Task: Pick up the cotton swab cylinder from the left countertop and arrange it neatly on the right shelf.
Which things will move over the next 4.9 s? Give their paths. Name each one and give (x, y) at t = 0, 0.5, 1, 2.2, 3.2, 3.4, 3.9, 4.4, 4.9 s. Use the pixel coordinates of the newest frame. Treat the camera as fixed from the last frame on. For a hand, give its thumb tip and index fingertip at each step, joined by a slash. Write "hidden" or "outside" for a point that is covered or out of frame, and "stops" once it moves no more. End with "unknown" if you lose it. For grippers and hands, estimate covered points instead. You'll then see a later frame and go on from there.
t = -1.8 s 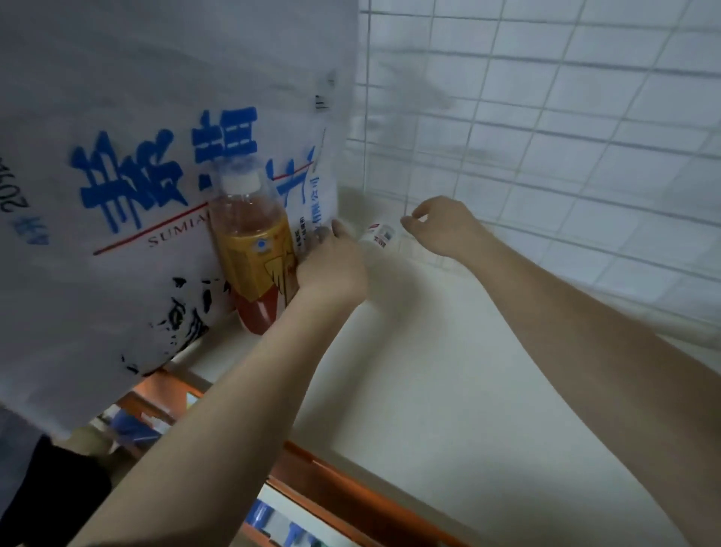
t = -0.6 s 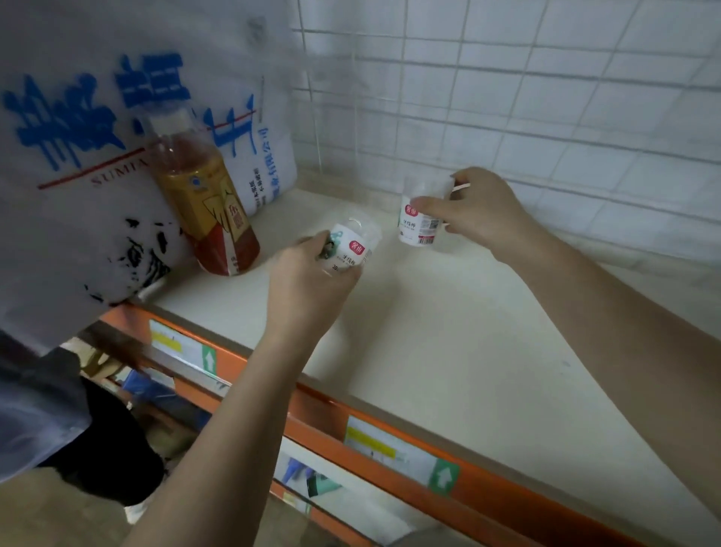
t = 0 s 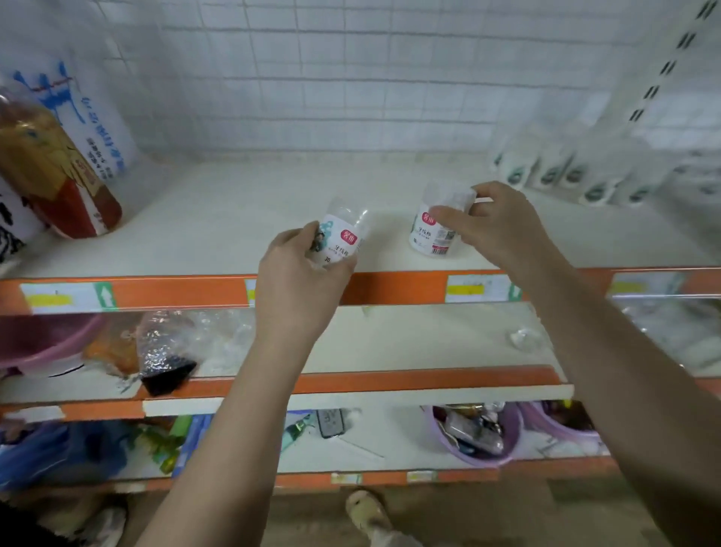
clear cotton swab cylinder with white label: (338, 235) (553, 225) (595, 211) (576, 193) (546, 180) (548, 179) (556, 174) stops
clear cotton swab cylinder with white label: (439, 220) (665, 224) (671, 210) (680, 214) (612, 168) (590, 177) (583, 177) stops
clear cotton swab cylinder with white label: (600, 180) (600, 180) (600, 180) (600, 180) (600, 180) (600, 180) (600, 180) (611, 181) (616, 183)
clear cotton swab cylinder with white label: (642, 183) (642, 183) (642, 183) (642, 183) (642, 183) (642, 183) (642, 183) (663, 174) (671, 176)
left hand: (349, 250)/(329, 226) (562, 244)/(531, 214) (602, 226)/(586, 203) (574, 199)/(567, 160) (553, 173)/(536, 146) (554, 174)/(538, 149) (561, 165)/(550, 141) (649, 162)/(615, 142) (648, 172)/(615, 153)
right hand: (430, 206)/(454, 198) (651, 214)/(674, 210) (648, 218)/(661, 190) (633, 176)/(629, 135) (603, 172)/(578, 135) (587, 177)/(562, 144) (609, 160)/(593, 129) (660, 168)/(654, 142) (657, 168)/(650, 142)

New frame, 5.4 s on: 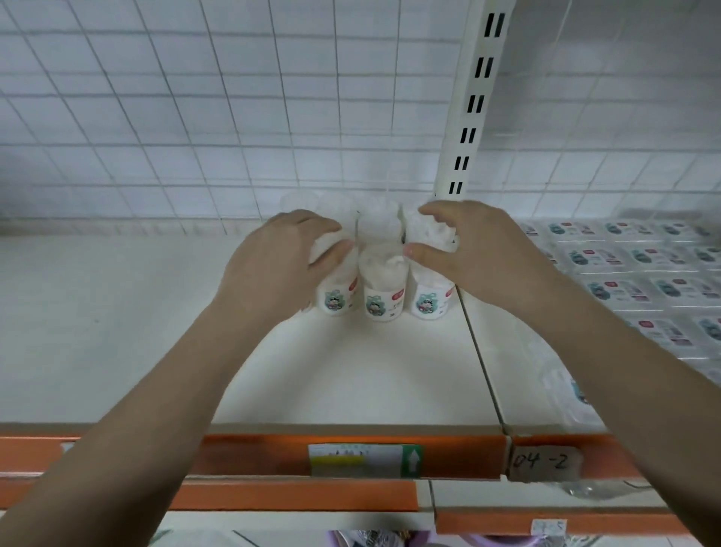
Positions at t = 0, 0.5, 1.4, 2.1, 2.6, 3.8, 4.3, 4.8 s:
clear cotton swab cylinder with white label: (278, 280) (277, 280) (271, 286) (276, 300) (276, 300) hidden (272, 284) (285, 285)
clear cotton swab cylinder with white label: (337, 282) (336, 276) (334, 285) (331, 286) (331, 287) (334, 303) (331, 283) (339, 282)
clear cotton swab cylinder with white label: (430, 283) (418, 296) (418, 296) (418, 296) (418, 296) (438, 285) (441, 290) (441, 290)
left hand: (355, 235)/(343, 220) (297, 268)/(286, 231) (294, 280)/(286, 234) (346, 269)/(341, 234) (344, 273)/(347, 245) (407, 264)/(392, 238) (290, 276)/(291, 250) (304, 270)/(285, 234)
right hand: (400, 243)/(413, 200) (312, 272)/(318, 223) (317, 288)/(321, 238) (377, 282)/(372, 236) (369, 279)/(385, 248) (422, 275)/(425, 236) (311, 268)/(317, 229) (309, 271)/(317, 234)

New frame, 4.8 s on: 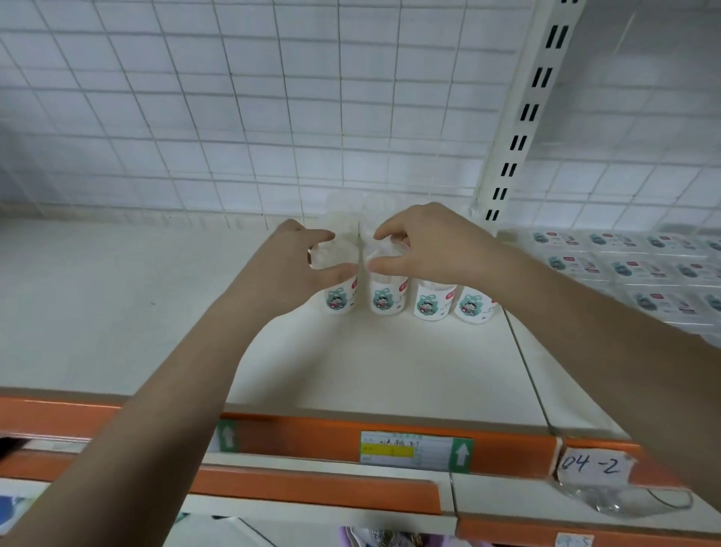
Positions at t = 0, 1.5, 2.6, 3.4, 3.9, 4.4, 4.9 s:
left hand: (356, 265)/(336, 229) (365, 222)/(345, 199) (405, 235)/(379, 210) (366, 201)/(349, 182) (356, 207)/(339, 182) (366, 200)/(344, 181) (403, 208)/(398, 190)
right hand: (363, 265)/(368, 231) (434, 224)/(450, 198) (411, 237)/(426, 219) (410, 210)/(416, 186) (406, 214)/(416, 197) (403, 199)/(416, 184) (451, 212)/(450, 180)

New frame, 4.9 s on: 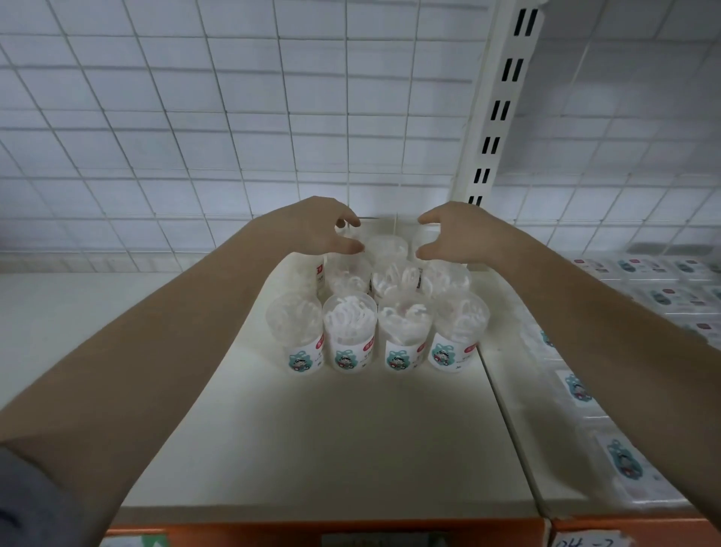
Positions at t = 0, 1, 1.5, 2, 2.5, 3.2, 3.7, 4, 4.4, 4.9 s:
left hand: (366, 246)/(361, 225) (367, 233)/(361, 225) (319, 283)/(312, 251) (316, 331)/(286, 266) (315, 331)/(292, 269) (343, 328)/(314, 273) (362, 334)/(355, 292) (363, 330)/(353, 287) (315, 313)/(311, 277) (308, 327)/(298, 287)
right hand: (417, 249)/(415, 213) (408, 247)/(427, 231) (332, 277)/(346, 244) (322, 278)/(350, 252) (369, 257)/(380, 240) (385, 326)/(401, 276) (413, 324)/(424, 273) (440, 327)/(446, 280) (427, 303)/(430, 272) (343, 322)/(350, 294)

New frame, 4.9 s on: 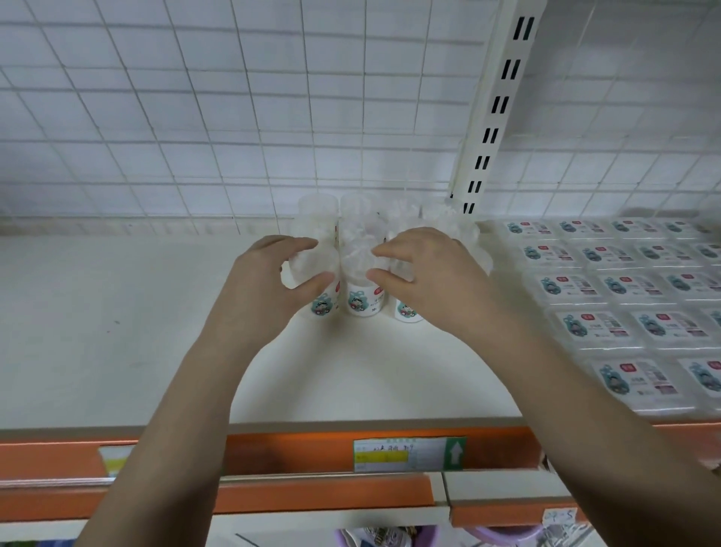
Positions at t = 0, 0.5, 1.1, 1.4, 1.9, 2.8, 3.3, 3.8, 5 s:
left hand: (333, 272)/(322, 238) (381, 278)/(365, 238) (381, 274)/(372, 237) (386, 246)/(370, 233) (425, 254)/(434, 237) (594, 333)/(548, 290) (561, 275)/(537, 259) (546, 287)/(536, 250) (514, 231)/(504, 225)
right hand: (365, 268)/(368, 245) (403, 279)/(407, 242) (407, 264)/(408, 237) (423, 232)/(429, 248) (562, 240)/(545, 221) outside outside/(669, 319) outside/(673, 314) outside/(628, 342)

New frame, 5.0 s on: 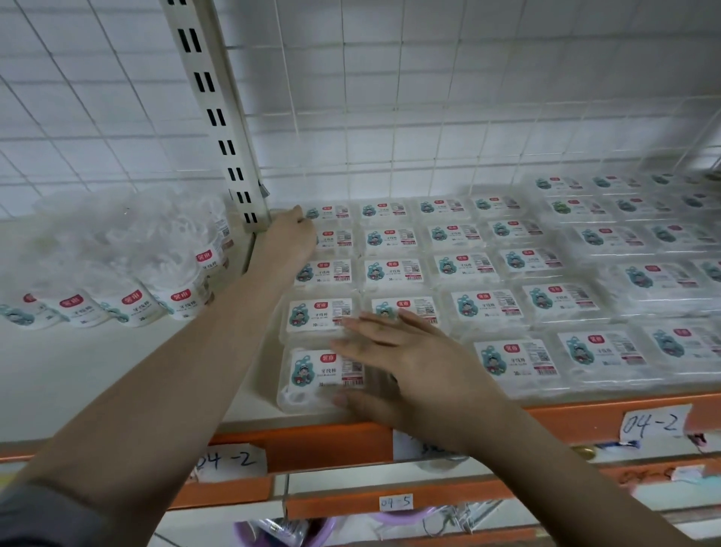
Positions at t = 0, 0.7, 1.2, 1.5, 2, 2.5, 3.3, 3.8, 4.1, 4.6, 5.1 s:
left hand: (300, 219)/(305, 212) (289, 253)/(286, 254) (291, 292)/(317, 300) (301, 280)/(313, 262) (417, 277)/(425, 249) (712, 318)/(654, 249) outside outside outside outside (606, 209)/(602, 206)
right hand: (333, 389)/(322, 339) (371, 335)/(363, 287) (441, 299)/(441, 264) (444, 298)/(440, 262) (560, 276)/(555, 259) outside outside outside outside outside outside

